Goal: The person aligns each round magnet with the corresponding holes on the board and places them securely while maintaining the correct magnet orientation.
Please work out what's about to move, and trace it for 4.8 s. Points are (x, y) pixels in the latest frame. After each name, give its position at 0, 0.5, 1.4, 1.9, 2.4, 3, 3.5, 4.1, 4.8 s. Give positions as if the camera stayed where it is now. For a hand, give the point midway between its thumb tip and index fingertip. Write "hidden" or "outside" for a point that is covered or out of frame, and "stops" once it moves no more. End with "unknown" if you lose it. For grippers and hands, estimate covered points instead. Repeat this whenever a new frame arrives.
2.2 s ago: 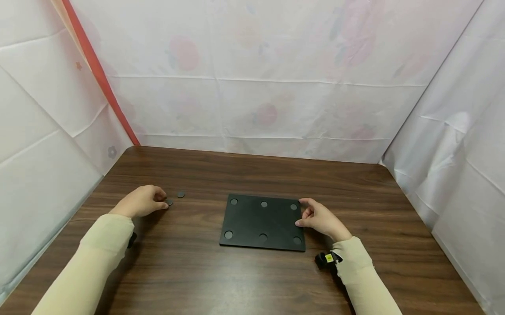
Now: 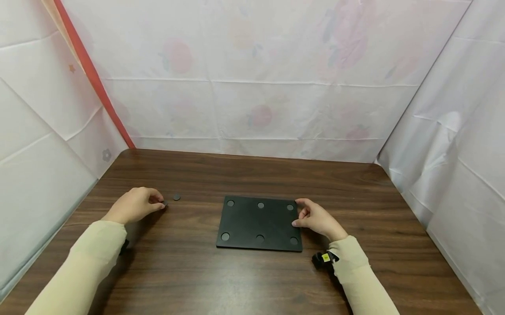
round gray magnet: (165, 204) (171, 200) (205, 208) (237, 225) (253, 235) (260, 237) stops
left hand: (156, 205) (160, 203) (197, 212) (229, 229) (246, 238) (253, 240) stops

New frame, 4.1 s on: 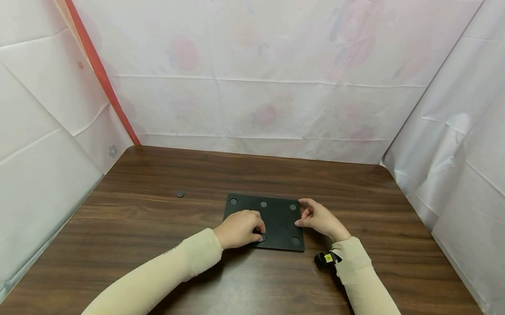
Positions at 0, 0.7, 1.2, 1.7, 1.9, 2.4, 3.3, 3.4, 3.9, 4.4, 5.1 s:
round gray magnet: (181, 193) (181, 193) (181, 193) (181, 193) (181, 193) (181, 193) (181, 194) (181, 194) (182, 194) (182, 193) (193, 189)
left hand: (257, 239) (258, 239) (246, 218) (204, 184) (184, 176) (173, 187) (172, 195) (173, 195) (173, 195) (173, 194) (186, 191)

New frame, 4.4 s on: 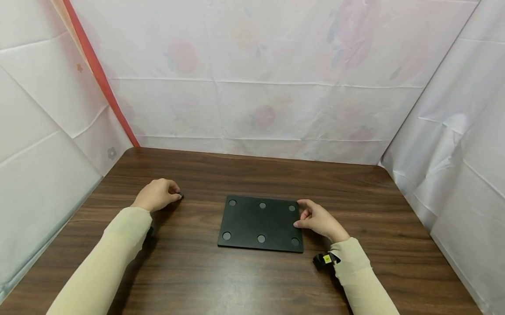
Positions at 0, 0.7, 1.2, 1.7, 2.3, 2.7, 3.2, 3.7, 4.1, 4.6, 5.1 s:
round gray magnet: (181, 195) (192, 191) (217, 199) (247, 212) (280, 230) (294, 241) (296, 243) (296, 244) (296, 244) (297, 243) hidden
left hand: (172, 195) (185, 193) (210, 202) (240, 216) (274, 233) (288, 243) stops

